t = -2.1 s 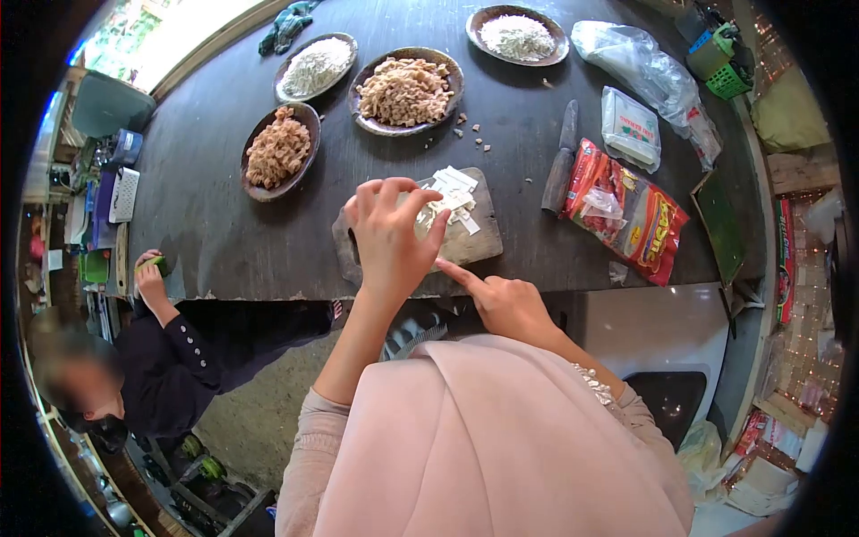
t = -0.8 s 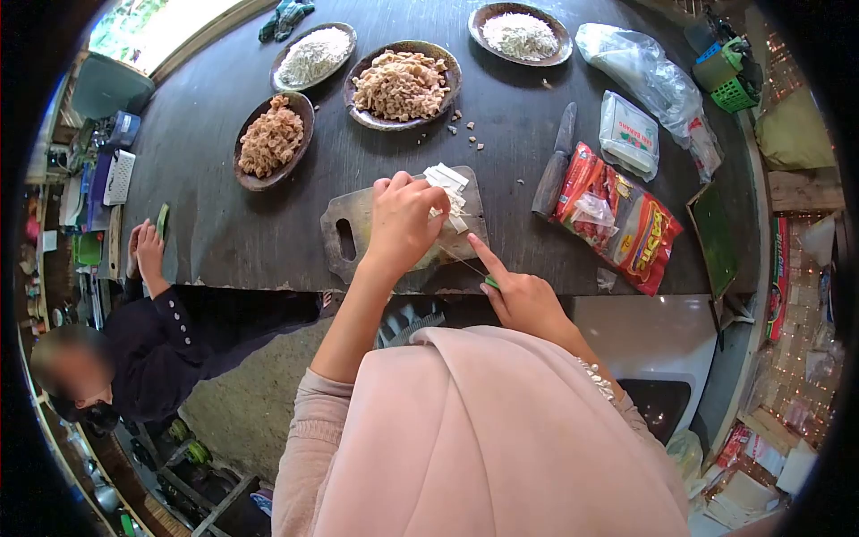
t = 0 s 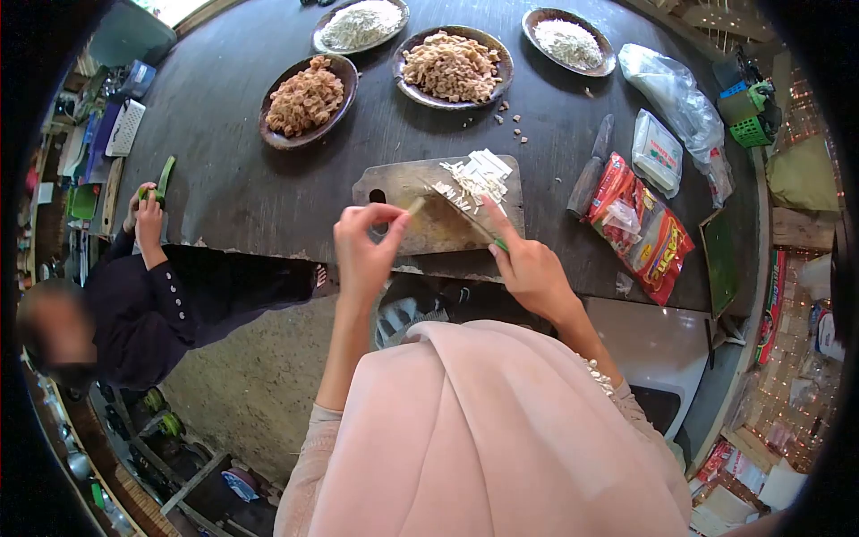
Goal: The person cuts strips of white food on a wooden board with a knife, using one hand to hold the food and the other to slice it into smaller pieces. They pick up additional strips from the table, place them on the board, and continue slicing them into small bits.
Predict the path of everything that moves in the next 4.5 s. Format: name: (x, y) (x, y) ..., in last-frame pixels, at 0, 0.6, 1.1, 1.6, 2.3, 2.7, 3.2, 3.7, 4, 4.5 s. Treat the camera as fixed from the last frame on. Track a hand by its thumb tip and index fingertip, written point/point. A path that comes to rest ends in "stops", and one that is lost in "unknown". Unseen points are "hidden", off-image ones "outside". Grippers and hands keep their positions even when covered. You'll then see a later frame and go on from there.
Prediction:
green-handled knife: (467, 217) (458, 217) (448, 215) (452, 210) (443, 210) (443, 213) (437, 215) stops
left hand: (406, 218)/(401, 216) (409, 235)/(404, 225) (409, 248)/(406, 228) (415, 254)/(411, 233) stops
right hand: (496, 250)/(491, 196) (490, 262)/(469, 218) (485, 259)/(462, 218) (487, 256)/(465, 216) (479, 258)/(457, 216) (481, 263)/(454, 219) (477, 261)/(447, 216) stops

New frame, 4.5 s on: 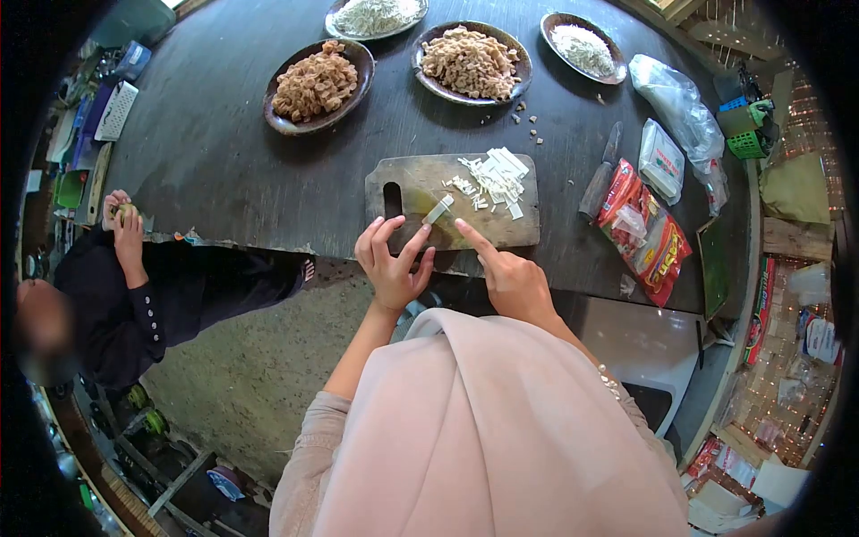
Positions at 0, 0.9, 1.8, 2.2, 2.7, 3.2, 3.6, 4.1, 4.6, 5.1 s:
right hand: (488, 264)/(463, 218) (485, 261)/(461, 216) (481, 259)/(456, 223) (483, 265)/(456, 222) (480, 264)/(453, 220) (481, 268)/(455, 224) (479, 269)/(452, 225) (474, 262)/(450, 224) stops

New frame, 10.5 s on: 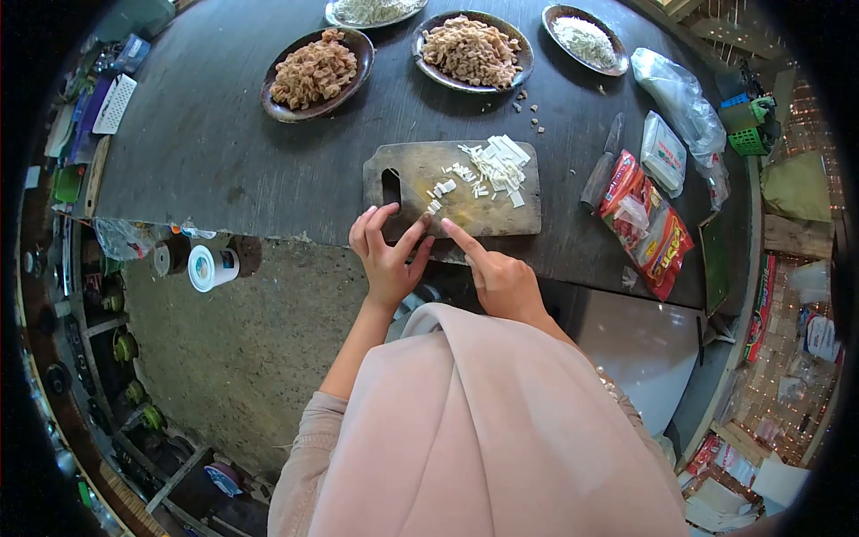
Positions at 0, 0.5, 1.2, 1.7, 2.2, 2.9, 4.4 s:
green-handled knife: (439, 217) (431, 210) (520, 190) (538, 219) (582, 178) (605, 186) (475, 197)
white food strip: (515, 197) (515, 197) (515, 197) (515, 197) (517, 197) (512, 206) (431, 203)
left hand: (426, 239)/(426, 219) (428, 240)/(423, 219) (466, 193)/(461, 175) (466, 165)/(457, 163) (523, 202)/(517, 188) (525, 202)/(531, 192) (430, 217)/(426, 189)
right hand: (473, 263)/(449, 221) (470, 258)/(447, 210) (527, 258)/(533, 210) (538, 266)/(547, 226) (577, 234)/(594, 192) (587, 233)/(607, 194) (509, 248)/(496, 201)

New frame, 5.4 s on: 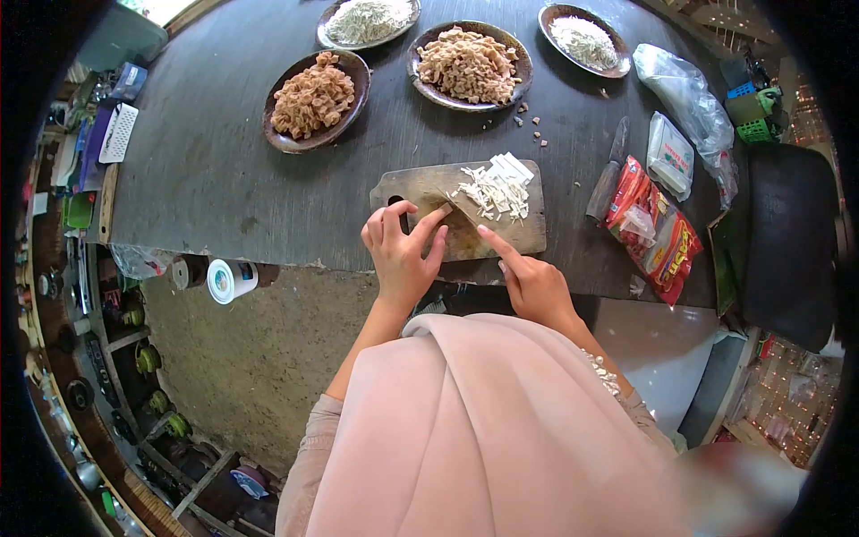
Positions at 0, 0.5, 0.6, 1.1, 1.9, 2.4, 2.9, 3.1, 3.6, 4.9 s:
green-handled knife: (472, 222) (469, 220) (468, 220) (461, 223) (456, 216) (450, 214) (450, 212) (454, 212) (450, 209) (460, 209)
white food strip: (440, 213) (439, 213) (440, 213) (436, 216) (431, 218) (428, 219) (429, 217) (429, 217) (426, 216) (424, 180)
left hand: (439, 231)/(440, 214) (440, 234)/(441, 214) (440, 234)/(441, 214) (428, 240)/(431, 221) (421, 249)/(420, 238) (419, 252)/(417, 237) (420, 249)/(418, 232) (418, 248)/(418, 232) (421, 231)/(414, 222) (419, 188)/(419, 180)
right hand: (502, 268)/(484, 226) (494, 271)/(483, 226) (491, 272)/(480, 227) (487, 272)/(471, 228) (483, 267)/(465, 221) (485, 266)/(461, 219) (489, 266)/(461, 221) (486, 266)/(462, 220) (482, 260)/(467, 214) (458, 267)/(466, 218)

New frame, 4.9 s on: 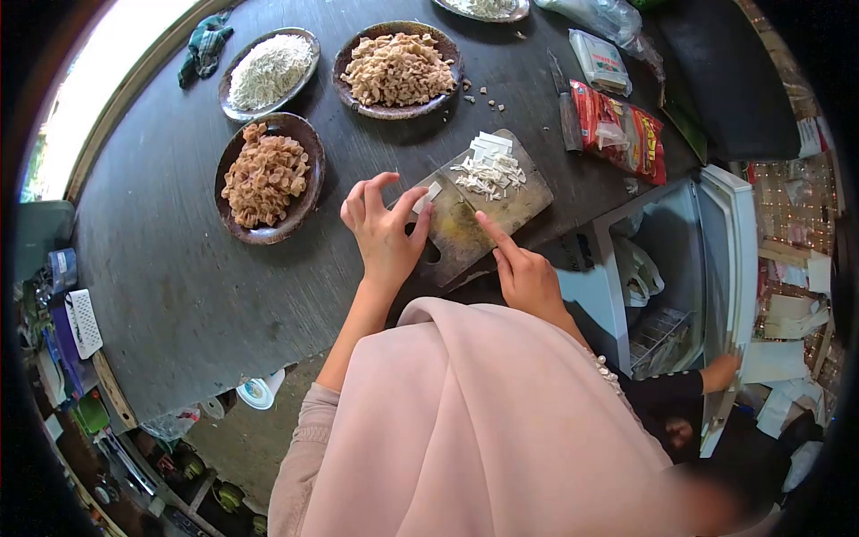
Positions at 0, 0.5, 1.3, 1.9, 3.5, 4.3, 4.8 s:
green-handled knife: (471, 205) (458, 207) (448, 201) (450, 209) (444, 211) stops
right hand: (497, 256)/(483, 210) (485, 253)/(469, 212) (480, 249)/(458, 210) (483, 256)/(459, 216) (481, 258)/(455, 217) (476, 254)/(451, 215) (474, 255)/(451, 216)

